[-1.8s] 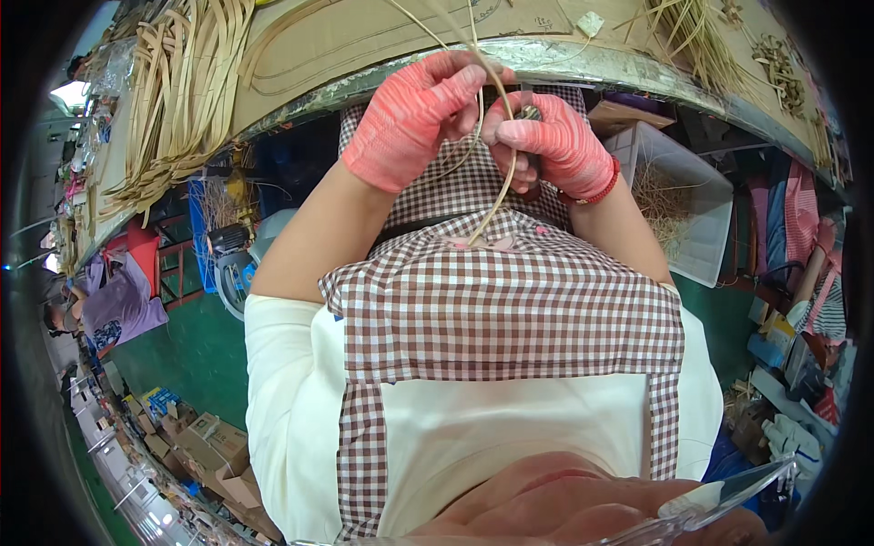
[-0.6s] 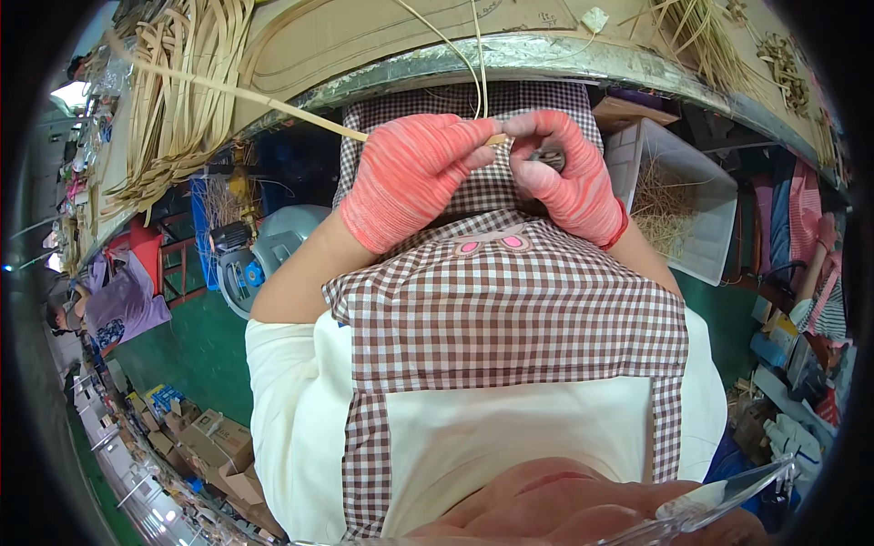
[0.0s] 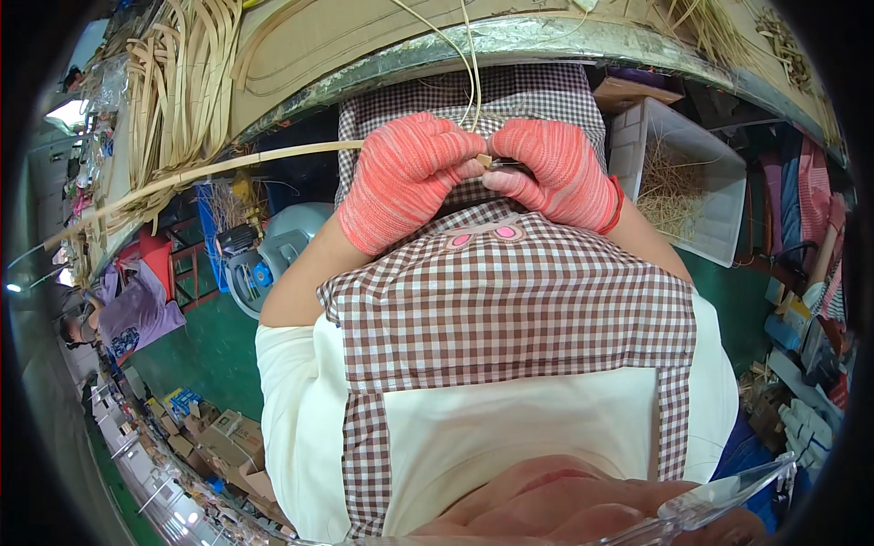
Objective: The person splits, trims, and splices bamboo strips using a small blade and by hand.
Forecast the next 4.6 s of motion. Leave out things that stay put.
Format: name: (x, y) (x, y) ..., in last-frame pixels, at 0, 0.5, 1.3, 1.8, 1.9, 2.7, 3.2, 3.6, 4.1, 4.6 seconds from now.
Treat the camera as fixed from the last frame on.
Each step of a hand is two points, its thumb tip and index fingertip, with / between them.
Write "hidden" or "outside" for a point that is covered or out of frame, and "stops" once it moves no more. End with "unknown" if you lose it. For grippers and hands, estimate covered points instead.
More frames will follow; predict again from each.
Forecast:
long bamboo strip: (259, 157) (260, 156) (254, 135) (301, 224) (306, 219) (508, 152) (517, 144) (553, 151) (578, 137) (595, 142)
small metal blade: (508, 164) (508, 164) (508, 164) (568, 158) (568, 168) (574, 156) (563, 159) (554, 162) (554, 140) (562, 144)
left hand: (481, 174)/(482, 151) (478, 174)/(483, 152) (487, 177)/(494, 155) (472, 171)/(471, 155) (483, 182)/(482, 166) (499, 165)/(492, 149) (504, 157)/(501, 145) (515, 169)/(511, 154) (509, 165)/(506, 154) (518, 163)/(511, 149)
right hand: (487, 186)/(486, 155) (486, 186)/(484, 159) (491, 191)/(485, 159) (527, 187)/(538, 145) (522, 197)/(535, 155) (531, 185)/(547, 151) (536, 162)/(545, 141) (512, 189)/(534, 159) (529, 171)/(544, 144) (525, 166)/(530, 155)

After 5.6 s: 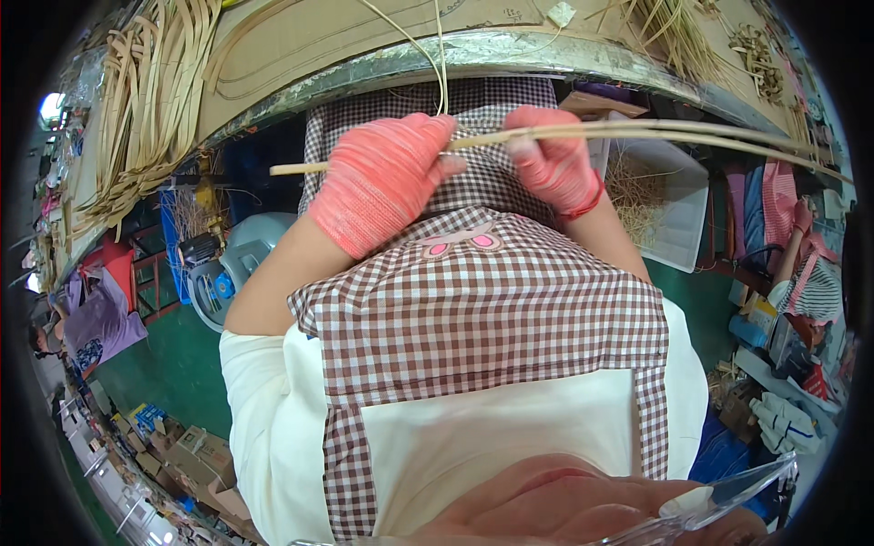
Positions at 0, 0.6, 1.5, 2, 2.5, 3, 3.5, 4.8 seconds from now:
long bamboo strip: (608, 130) (614, 105) (581, 49) (516, 34) (510, 27) (368, 66) (217, 161) (227, 165)
split-off thin bamboo strip: hidden hidden hidden (492, 34) (374, 9) (369, 4) (411, 28) (411, 28)
small metal blade: hidden hidden (518, 119) (487, 152) (470, 145) (455, 139) (516, 124) (474, 186)
left hand: (459, 158)/(456, 136) (444, 154)/(430, 145) (457, 152)/(460, 173) (453, 138)/(460, 161) (422, 111)/(410, 98) (451, 132)/(448, 128) (446, 183)/(437, 171) (451, 197)/(457, 186)
right hand: (500, 141)/(509, 145) (490, 144)/(498, 141) (517, 117)/(498, 131) (478, 110)/(482, 171) (459, 115)/(473, 110) (454, 152)/(461, 138) (479, 123)/(485, 114) (467, 204)/(462, 176)

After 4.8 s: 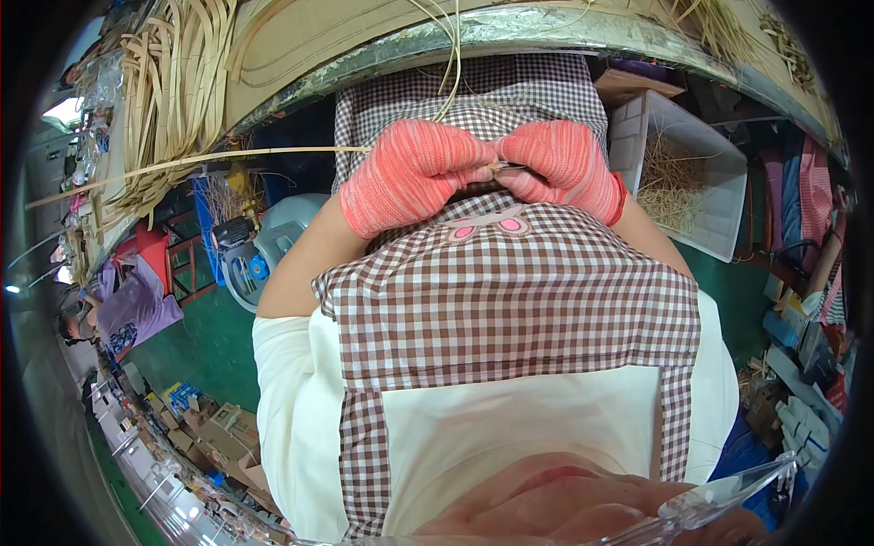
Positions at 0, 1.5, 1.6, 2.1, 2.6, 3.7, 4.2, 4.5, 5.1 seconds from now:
long bamboo strip: (253, 152) (271, 153) (271, 152) (260, 148) (284, 135) (499, 131) (528, 114) (540, 115) (540, 139)
small metal blade: (508, 165) (503, 166) (503, 167) (503, 159) hidden (566, 123) (550, 121) (569, 121) (532, 140)
left hand: (485, 176)/(490, 165) (483, 182)/(489, 165) (483, 184)/(490, 167) (487, 182)/(494, 157) (489, 156)/(481, 149) (491, 147)/(490, 130) (507, 136)/(505, 118) (498, 142)/(494, 124) (515, 155)/(517, 140)
right hand: (500, 184)/(495, 155) (496, 188)/(496, 158) (491, 188)/(496, 160) (500, 178)/(498, 144) (490, 160)/(505, 148) (563, 113)/(550, 113) (568, 105)/(539, 122) (607, 114)/(545, 117) (518, 159)/(519, 141)

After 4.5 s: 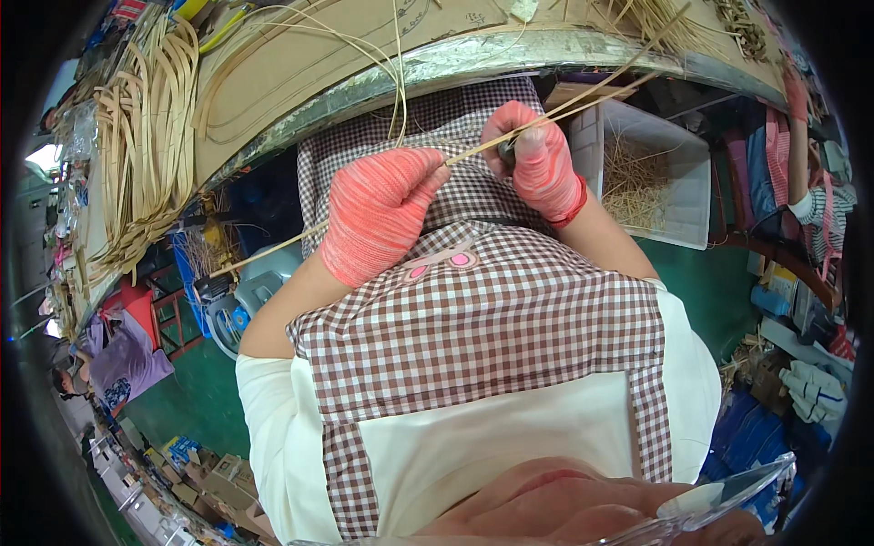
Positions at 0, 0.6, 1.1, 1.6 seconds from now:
long bamboo strip: (481, 147) (483, 171) (501, 163) (519, 161)
small metal blade: (508, 149) (476, 173) (488, 167) (489, 167)
left hand: (445, 179)/(439, 163) (461, 190)/(462, 174) (458, 185)/(453, 170) (452, 187)/(446, 180)
right hand: (539, 137)/(488, 147) (462, 194)/(466, 174) (456, 187)/(466, 171) (464, 188)/(463, 163)

